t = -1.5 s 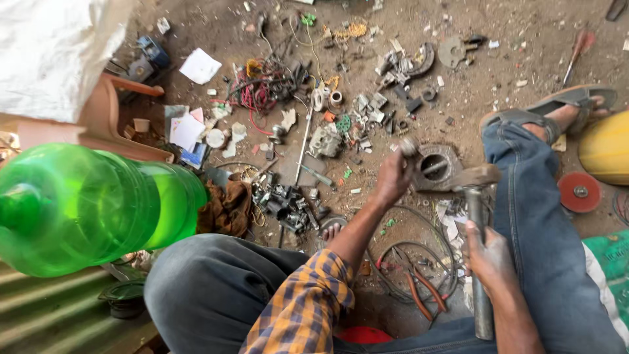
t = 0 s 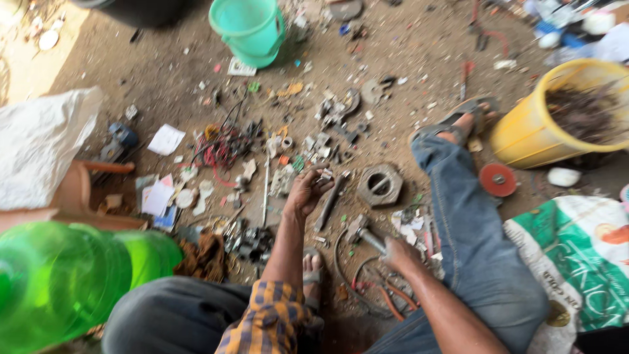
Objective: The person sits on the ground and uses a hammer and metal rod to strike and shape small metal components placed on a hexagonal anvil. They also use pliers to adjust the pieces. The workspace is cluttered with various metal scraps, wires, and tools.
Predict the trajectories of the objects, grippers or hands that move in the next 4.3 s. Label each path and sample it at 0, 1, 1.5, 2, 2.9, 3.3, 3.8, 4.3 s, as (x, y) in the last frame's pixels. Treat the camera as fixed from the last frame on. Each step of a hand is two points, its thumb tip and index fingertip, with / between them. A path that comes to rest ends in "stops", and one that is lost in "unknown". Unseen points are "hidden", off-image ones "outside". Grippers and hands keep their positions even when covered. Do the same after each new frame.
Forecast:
ball-peen hammer: (379, 245) (383, 227) (411, 211) (392, 216) (398, 209) (395, 209) (400, 211) (399, 214)
small metal component: (323, 179) (360, 152) (358, 196) (358, 198) (364, 197) stops
left hand: (320, 166)/(328, 161) (367, 152)/(367, 141) (368, 197)/(360, 190) (363, 201)/(361, 197) (367, 197)/(364, 195) stops
right hand: (380, 258)/(387, 246) (382, 232)/(390, 229) (407, 224)/(410, 230) (393, 226)/(397, 234) (396, 218)/(399, 227) (394, 219)/(401, 231) (398, 221)/(406, 231) (399, 225)/(404, 234)

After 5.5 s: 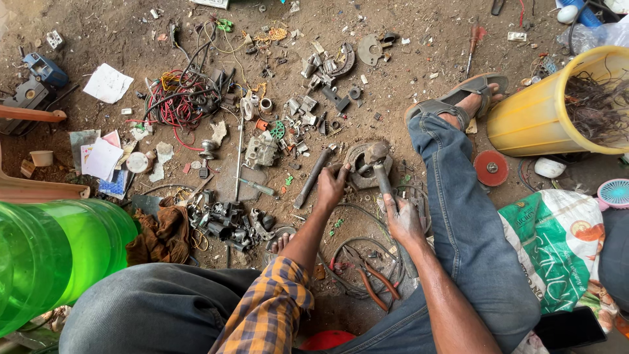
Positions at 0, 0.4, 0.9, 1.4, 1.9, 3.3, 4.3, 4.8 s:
left hand: (353, 158)/(351, 160) (356, 173)/(348, 169) (352, 173)/(348, 173) (352, 173)/(347, 171) (351, 172)/(345, 173) (348, 175)/(344, 173) (351, 176)/(344, 169) (347, 173)/(341, 168)

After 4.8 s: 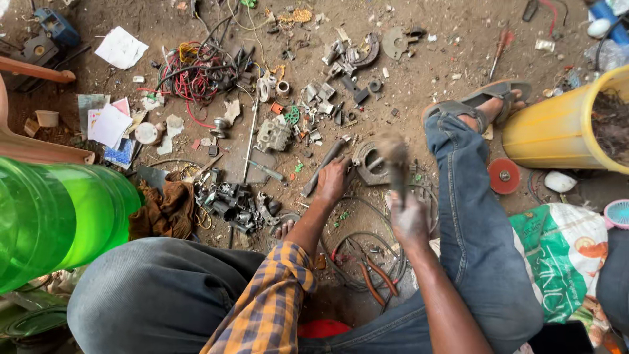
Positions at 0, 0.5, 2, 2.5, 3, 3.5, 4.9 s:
ball-peen hammer: (397, 182) (387, 186) (380, 188) (376, 186) (392, 186) (385, 185) (383, 184)
right hand: (392, 195)/(395, 198) (386, 200)/(391, 207) (378, 197)/(380, 201) (377, 198)/(379, 205) (392, 195)/(398, 207) (386, 195)/(391, 202) (384, 199)/(386, 213)

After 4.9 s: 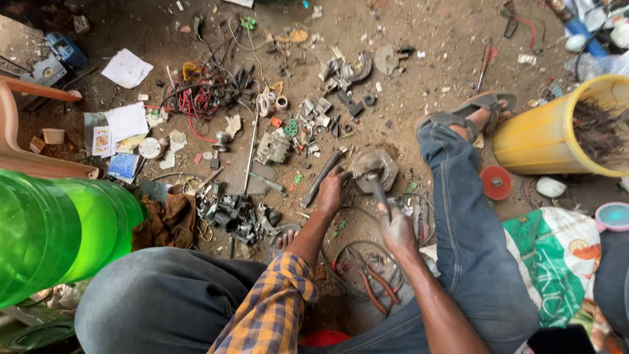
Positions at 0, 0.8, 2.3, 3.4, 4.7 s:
ball-peen hammer: (379, 194) (376, 195) (382, 198) (390, 242) (390, 242)
small metal component: (349, 177) (349, 176) hidden (405, 179) (427, 183)
left hand: (355, 178)/(355, 167) (355, 179)/(355, 170) (343, 163)/(340, 158) (403, 177)/(405, 181) (420, 176)/(414, 184)
right hand: (381, 208)/(384, 222) (376, 206)/(381, 219) (383, 207)/(387, 223) (414, 186)/(416, 179) (434, 186)/(438, 181)

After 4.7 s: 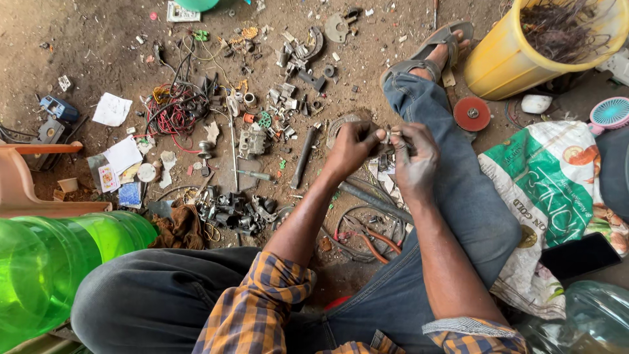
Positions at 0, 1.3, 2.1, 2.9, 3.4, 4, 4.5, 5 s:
orange-handled pliers: (374, 238) (374, 238) (374, 238) (374, 238) (374, 238) (386, 230) (347, 195) (341, 176)
small metal component: (389, 135) (388, 142) (353, 166) (338, 181) (343, 181) (313, 154) (299, 137) (311, 145)
left hand: (384, 131)/(382, 140) (385, 147)/(381, 142) (351, 170)/(352, 175) (335, 182)/(336, 183) (338, 179)/(337, 186) (315, 161)/(313, 157) (303, 147)/(302, 133) (311, 154)/(309, 136)
right hand: (393, 135)/(396, 129) (395, 145)/(397, 139) (355, 176)/(361, 174) (344, 193)/(345, 190) (346, 190)/(350, 188) (379, 251)/(376, 237) (349, 216)/(352, 220) (340, 209)/(326, 184)

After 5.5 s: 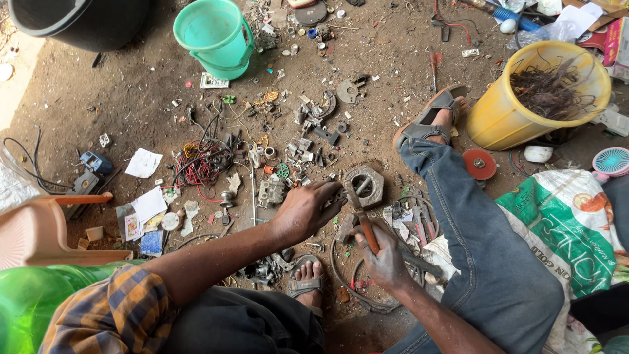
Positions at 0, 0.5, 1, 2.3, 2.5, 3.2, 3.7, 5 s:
small metal component: (340, 198) (345, 188) (350, 186) (343, 190) (338, 192) (344, 193) (335, 197) (334, 201)
left hand: (343, 202)/(339, 192) (345, 194)/(341, 186) (347, 196)/(345, 181) (343, 196)/(340, 185) (341, 201)/(336, 191) (338, 201)/(340, 193) (336, 205)/(332, 197) (333, 213)/(328, 208)
right hand: (361, 237)/(357, 234) (361, 238)/(357, 234) (363, 232)/(360, 225) (361, 247)/(356, 240) (361, 245)/(354, 241) (375, 237)/(370, 224) (376, 236)/(370, 220) (372, 245)/(362, 239)

